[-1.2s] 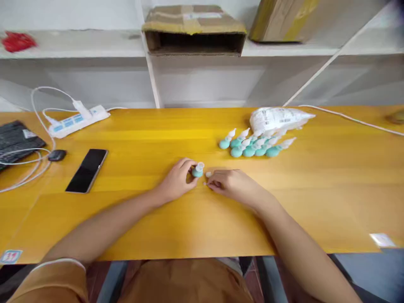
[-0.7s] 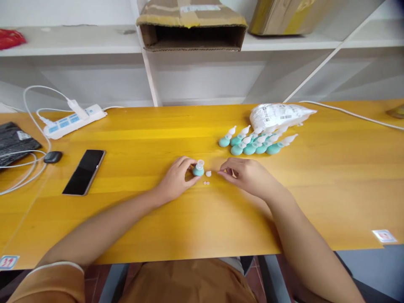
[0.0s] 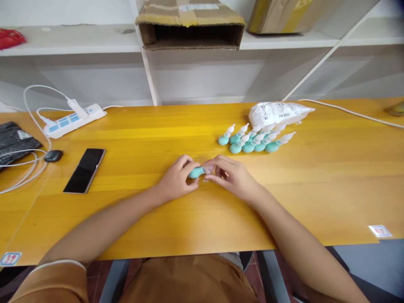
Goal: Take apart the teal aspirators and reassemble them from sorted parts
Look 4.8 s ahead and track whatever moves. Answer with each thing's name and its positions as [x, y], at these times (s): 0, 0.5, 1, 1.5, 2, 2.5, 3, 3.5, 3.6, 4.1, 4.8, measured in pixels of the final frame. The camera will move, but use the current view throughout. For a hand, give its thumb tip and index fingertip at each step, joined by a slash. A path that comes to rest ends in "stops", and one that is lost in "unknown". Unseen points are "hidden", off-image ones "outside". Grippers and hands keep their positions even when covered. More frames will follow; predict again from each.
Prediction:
clear plastic collar: [208, 169] [209, 170] [208, 168] [221, 157] [214, 165] [210, 163] [206, 162] stops
teal aspirator bulb: [235, 148] [235, 148] [235, 148] [235, 148] [235, 148] [235, 148] [235, 148] [235, 148] [235, 148] [236, 149] [204, 190]
translucent white nozzle tip: [246, 138] [246, 138] [246, 138] [246, 138] [246, 138] [246, 138] [246, 138] [246, 138] [246, 138] [246, 140] [224, 176]
clear plastic collar: [241, 143] [241, 143] [241, 143] [241, 143] [241, 143] [241, 143] [241, 143] [241, 143] [241, 143] [232, 157] [216, 182]
left hand: [196, 178]/[201, 170] [200, 177]/[203, 173] [200, 177]/[203, 177] [198, 172]/[199, 163] [199, 174]/[201, 166] [199, 176]/[199, 167] [200, 178]/[199, 168] [194, 175]/[198, 168] [195, 174]/[198, 167] [197, 176]/[200, 166] [213, 197]/[212, 177]
right hand: [206, 178]/[203, 168] [208, 171]/[205, 169] [208, 169]/[204, 169] [217, 160]/[218, 159] [215, 168]/[212, 167] [212, 167]/[208, 167] [209, 166]/[204, 163] [290, 134]/[279, 130] [291, 133]/[284, 128] [239, 145]/[242, 135] [213, 186]/[213, 179]

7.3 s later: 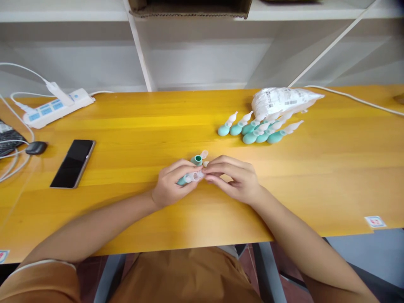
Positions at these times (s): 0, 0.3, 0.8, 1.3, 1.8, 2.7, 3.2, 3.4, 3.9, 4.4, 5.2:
teal aspirator bulb: [182, 180] [185, 181] [184, 179] [185, 179] [187, 180] [186, 179] [185, 179] [186, 179] [193, 181] stops
translucent white nozzle tip: [200, 174] [202, 174] [203, 172] [204, 172] [205, 176] [220, 154] [213, 163] [213, 164] hidden hidden hidden
clear plastic collar: [192, 177] [194, 177] [194, 175] [195, 175] [197, 177] [199, 176] [198, 175] [199, 174] [208, 176] [208, 173] [203, 173]
left hand: [199, 177]/[204, 170] [203, 177]/[205, 173] [202, 175]/[203, 172] [203, 176]/[205, 170] [202, 179]/[200, 179] [195, 180]/[199, 179] [194, 178]/[199, 177] [193, 178]/[198, 176] [205, 186]/[203, 172] [201, 179]/[203, 174] [199, 177]/[197, 175]
right hand: [206, 178]/[201, 174] [209, 176]/[206, 176] [214, 174]/[212, 177] [211, 170]/[213, 177] [203, 183]/[205, 177] [218, 155]/[215, 154] [215, 163]/[213, 164] [213, 165]/[214, 162] [202, 189]/[204, 177] [205, 178]/[199, 168] [210, 177]/[201, 175]

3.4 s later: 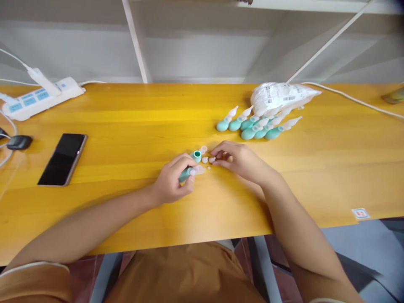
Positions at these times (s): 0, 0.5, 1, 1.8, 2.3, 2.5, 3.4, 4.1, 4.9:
clear plastic collar: [198, 170] [207, 172] [208, 169] [202, 169] stops
left hand: [192, 175]/[197, 172] [204, 182]/[202, 168] [199, 175]/[202, 170] [198, 173]/[195, 172] stops
right hand: [212, 161]/[212, 158] [201, 185]/[203, 173] [204, 174]/[198, 163] [209, 174]/[200, 171] [208, 171]/[207, 178] [209, 171]/[203, 171] [207, 173]/[202, 174] [203, 169]/[204, 172] [206, 167]/[203, 171]

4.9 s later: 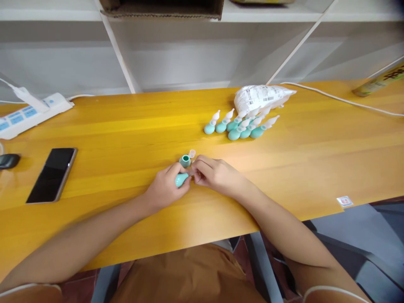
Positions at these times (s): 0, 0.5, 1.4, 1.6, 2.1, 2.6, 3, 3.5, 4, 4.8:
clear plastic collar: [192, 173] [189, 170] [191, 171] [191, 171] [190, 171] [191, 171] [191, 171] [191, 171] [191, 171] [197, 179]
left hand: [186, 177]/[185, 176] [186, 175]/[183, 174] [187, 176]/[183, 173] [187, 176]/[183, 173] [187, 175]/[183, 173] [186, 175]/[183, 173] [185, 175]/[184, 173] [186, 175]/[183, 173] [186, 176]/[184, 171] [195, 188]/[184, 179]
right hand: [195, 171]/[192, 175] [197, 175]/[187, 172] [213, 175]/[210, 181] [212, 169]/[211, 175] [212, 168]/[210, 172] [205, 170]/[204, 174] [204, 169]/[203, 174] [199, 172]/[199, 177] [199, 174]/[198, 174] [197, 186]/[193, 182]

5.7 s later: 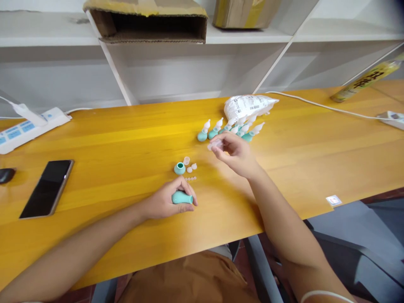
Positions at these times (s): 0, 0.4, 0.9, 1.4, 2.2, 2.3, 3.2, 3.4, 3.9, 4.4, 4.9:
clear plastic collar: [186, 161] [186, 161] [186, 161] [186, 161] [198, 156] stops
teal aspirator bulb: [181, 198] [183, 200] [184, 202] [184, 202] [185, 202] [184, 202] [169, 180] [164, 165] [168, 171] stops
clear plastic collar: [215, 146] [206, 155] stops
left hand: [196, 208]/[187, 196] [197, 212]/[189, 199] [198, 213]/[191, 203] [198, 214]/[193, 204] [198, 214]/[193, 205] [198, 212]/[193, 203] [176, 179]/[170, 173] [165, 168]/[160, 159] [167, 173]/[170, 168] stops
right hand: [211, 147]/[211, 145] [208, 160]/[202, 157] [211, 154]/[202, 149] [185, 162]/[186, 161] [202, 156]/[197, 156] [202, 157]/[197, 156] [197, 175]/[198, 178] [212, 149]/[212, 157] [214, 148]/[210, 152] [208, 166]/[202, 156] [197, 170]/[191, 168]

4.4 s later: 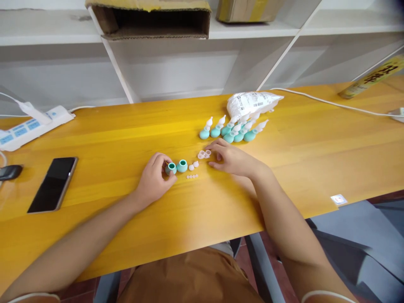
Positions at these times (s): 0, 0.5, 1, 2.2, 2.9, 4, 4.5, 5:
teal aspirator with white tip: [228, 138] [228, 138] [228, 138] [228, 138] [214, 178] [184, 193] [187, 194] [189, 196]
left hand: [169, 172]/[171, 166] [170, 173]/[172, 164] [171, 174]/[173, 163] [167, 173]/[169, 160] [194, 205]/[196, 183] [187, 179]/[191, 193] [192, 183]/[193, 194] [195, 183]/[194, 196]
right hand: [210, 164]/[204, 153] [199, 168]/[193, 166] [198, 165]/[196, 165] [234, 130]/[236, 122] [227, 160]/[228, 155] [198, 180]/[187, 179] [199, 180]/[196, 183] [199, 178]/[199, 185]

